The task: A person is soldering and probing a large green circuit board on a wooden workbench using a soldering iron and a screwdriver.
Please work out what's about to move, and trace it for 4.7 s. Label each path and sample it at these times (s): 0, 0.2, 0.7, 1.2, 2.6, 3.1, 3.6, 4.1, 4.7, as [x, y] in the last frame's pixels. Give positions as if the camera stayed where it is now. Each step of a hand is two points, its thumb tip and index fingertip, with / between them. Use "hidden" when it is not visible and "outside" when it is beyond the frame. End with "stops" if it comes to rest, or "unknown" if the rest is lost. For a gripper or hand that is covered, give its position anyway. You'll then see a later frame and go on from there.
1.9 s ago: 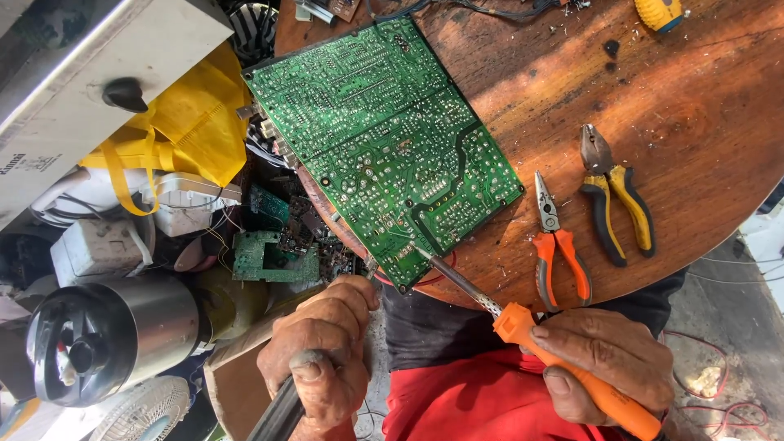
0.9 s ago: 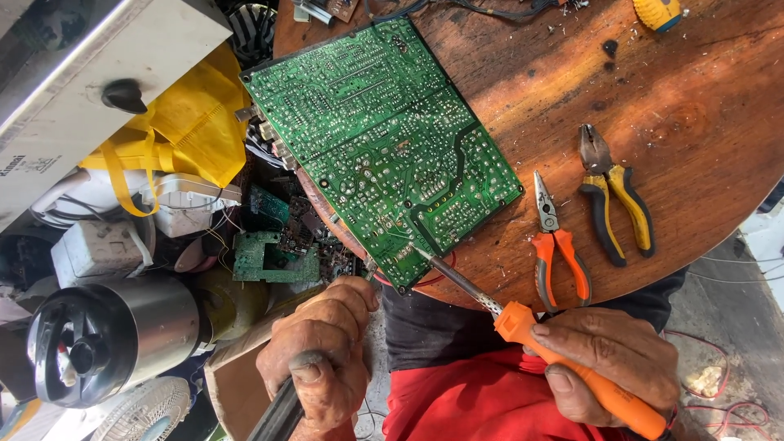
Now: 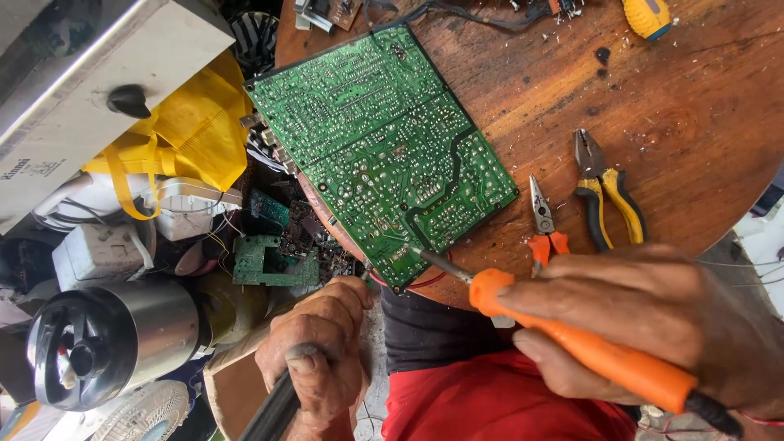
large green circuit board: [381, 154] [381, 154] [381, 154] [381, 154] [381, 154] [381, 154] [381, 154] [389, 153] [399, 145]
orange soldering iron: [514, 301] [607, 268] [639, 122] [664, 143] stops
yellow screwdriver: [643, 12] [643, 12] [643, 12] [643, 12] outside outside [651, 131] [516, 134] [507, 137]
long black-handled flathead screwdriver: [288, 390] [287, 389] [310, 392] [308, 387] hidden hidden hidden [305, 405] [315, 376]
left hand: [305, 357]/[342, 360] [305, 359]/[343, 360] [311, 374]/[345, 364] [323, 368]/[346, 363] unknown
right hand: [521, 335]/[501, 291] [635, 308]/[617, 258] [672, 139]/[633, 134] [684, 187]/[677, 159] [640, 2]/outside [744, 1]/outside [628, 150]/[628, 114] [534, 154]/[540, 118] [524, 348]/[521, 330]

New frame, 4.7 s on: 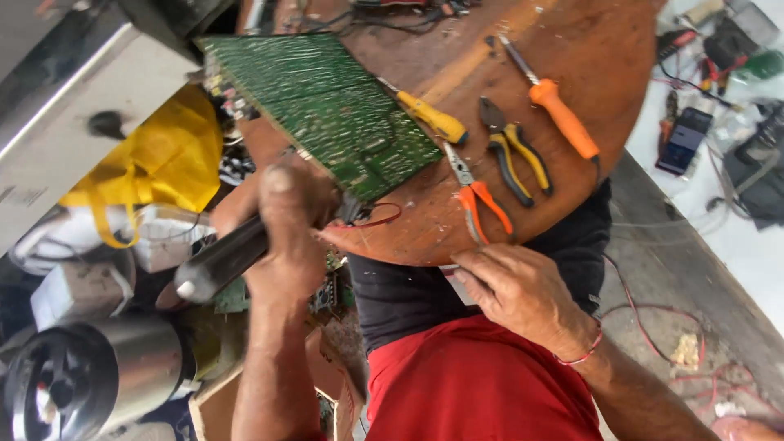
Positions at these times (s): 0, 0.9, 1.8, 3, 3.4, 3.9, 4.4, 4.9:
large green circuit board: [325, 108] [331, 134] [341, 149] [355, 152] [350, 159] [356, 170] [367, 185] [371, 187]
long black-handled flathead screwdriver: [251, 239] [282, 310] [377, 309] [521, 353] [527, 288] [525, 253] [529, 261] [523, 266]
left hand: [274, 174]/[326, 208] [299, 247]/[328, 271] [349, 246]/[353, 209] [400, 236]/[400, 198] [393, 245]/[392, 199] [436, 258]/[431, 252] [464, 255]/[453, 258] [466, 258]/[454, 254]
right hand: [458, 271]/[454, 258] [423, 320]/[411, 288] [366, 404]/[360, 374] [517, 384]/[496, 384] [542, 318]/[536, 278] [547, 293]/[518, 243] [554, 288]/[524, 250] [555, 292]/[516, 252]

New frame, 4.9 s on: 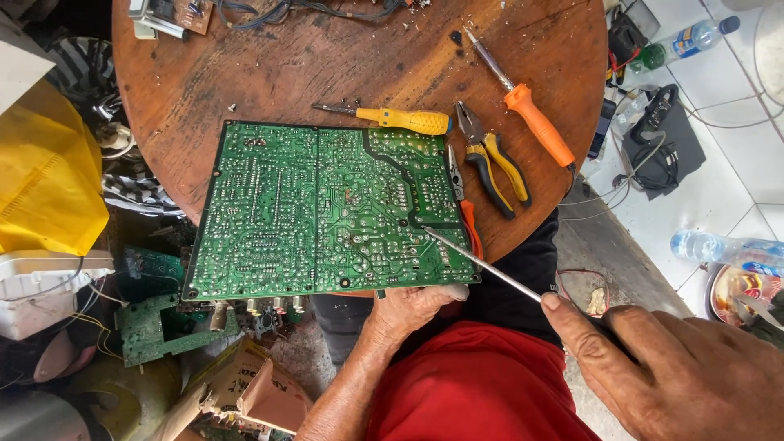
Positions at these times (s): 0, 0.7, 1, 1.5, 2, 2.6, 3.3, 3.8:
large green circuit board: [333, 208] [334, 209] [344, 222] [334, 225] [297, 202] [321, 216] [284, 224] [363, 248]
long black-handled flathead screwdriver: [554, 305] [543, 262] [533, 189] [530, 197] [521, 221] [465, 196] [401, 208] [482, 270]
left hand: [463, 285]/[446, 280] [465, 286]/[446, 272] [471, 290]/[471, 283] [440, 297]/[448, 300] [341, 338]/[334, 267] [285, 341]/[260, 267] [268, 346]/[229, 297] [322, 326]/[274, 293]
right hand: [593, 331]/[546, 291] [568, 316]/[529, 239] [551, 197]/[525, 192] [554, 216]/[509, 188] [527, 252]/[519, 216] [449, 230]/[449, 202] [380, 256]/[394, 234] [446, 317]/[465, 293]

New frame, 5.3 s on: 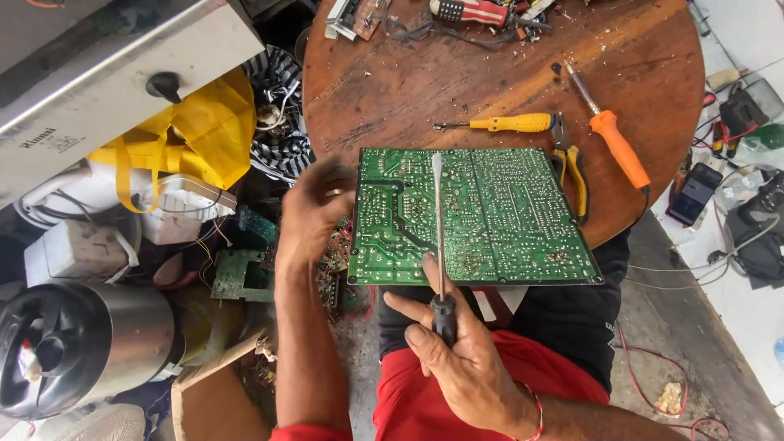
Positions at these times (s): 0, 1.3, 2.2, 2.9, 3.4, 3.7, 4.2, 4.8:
large green circuit board: [468, 216] [410, 177] [448, 186] [435, 180] [438, 183] [438, 185] [438, 189] [431, 195]
long black-handled flathead screwdriver: [442, 298] [643, 268] [559, 47] hidden hidden hidden hidden hidden
left hand: [355, 197]/[342, 161] [262, 79]/[312, 114] [413, 34]/[419, 104] [406, 39]/[416, 110] [402, 46]/[414, 109] [379, 86]/[406, 115] [398, 51]/[410, 108] [393, 49]/[407, 108]
right hand: [418, 329]/[431, 262] [636, 301]/[660, 259] [596, 12]/[568, 9] [461, 96]/[473, 89] [525, 65]/[520, 97] [500, 126]/[500, 90] [456, 123]/[447, 137] [447, 135]/[446, 132]

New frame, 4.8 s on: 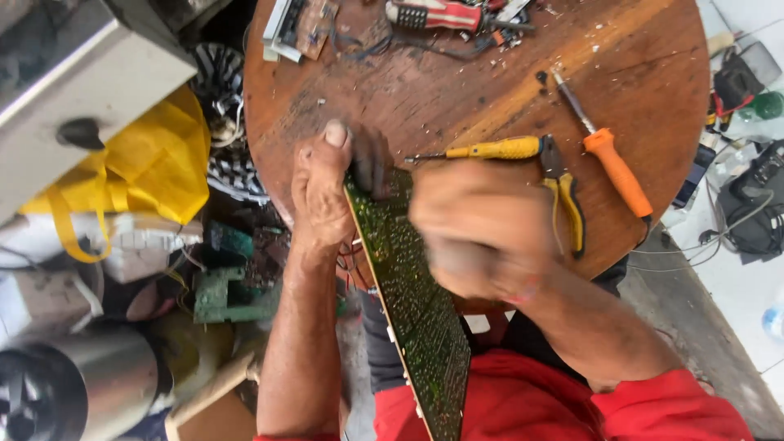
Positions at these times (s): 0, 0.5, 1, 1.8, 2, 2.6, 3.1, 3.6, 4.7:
large green circuit board: [410, 300] [407, 296] [402, 294] [420, 277] [420, 278] [423, 278] [439, 290] [479, 368] outside
long black-handled flathead screwdriver: hidden [568, 275] [537, 386] [558, 385] [559, 387] [554, 383] [559, 379] outside outside
left hand: [339, 124]/[369, 180] [306, 140]/[340, 196] [218, 352]/[285, 328] [326, 288]/[301, 229] [327, 288]/[306, 221] [344, 267]/[322, 209] [317, 297]/[297, 250] outside/[262, 332] [449, 418]/[438, 317]
right hand: [423, 218]/[421, 214] [495, 280]/[517, 228] [531, 350]/[502, 326] [528, 324]/[512, 309] [526, 327]/[511, 308] [520, 333]/[505, 319] [532, 344]/[515, 321] [571, 386]/[544, 332] outside

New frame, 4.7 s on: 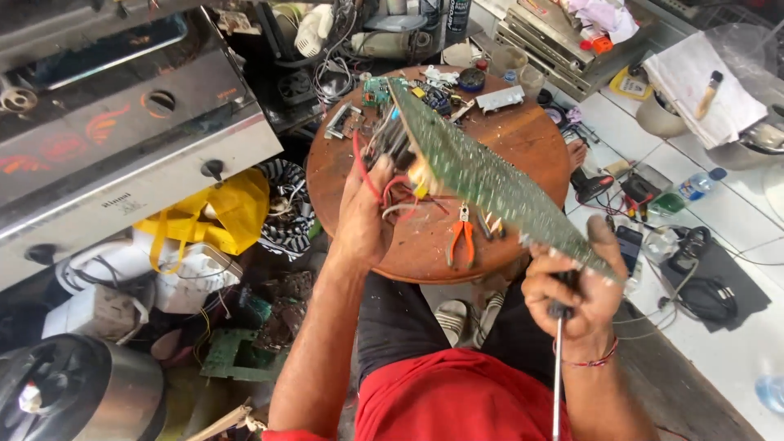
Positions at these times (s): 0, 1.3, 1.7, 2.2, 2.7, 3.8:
large green circuit board: [496, 184] [487, 286] [499, 276] [487, 281] [480, 281] [474, 239]
long black-handled flathead screwdriver: [560, 318] hidden hidden hidden hidden [524, 321]
left hand: [383, 163]/[384, 147] [420, 251]/[411, 206] [422, 244]/[417, 229] [404, 247]/[400, 231] [359, 251]/[356, 238] [369, 244]/[363, 228]
right hand: [596, 221]/[567, 236] [588, 286]/[575, 279] [587, 289]/[581, 271] [585, 288]/[579, 273] [577, 252]/[548, 245] [523, 272]/[522, 277]

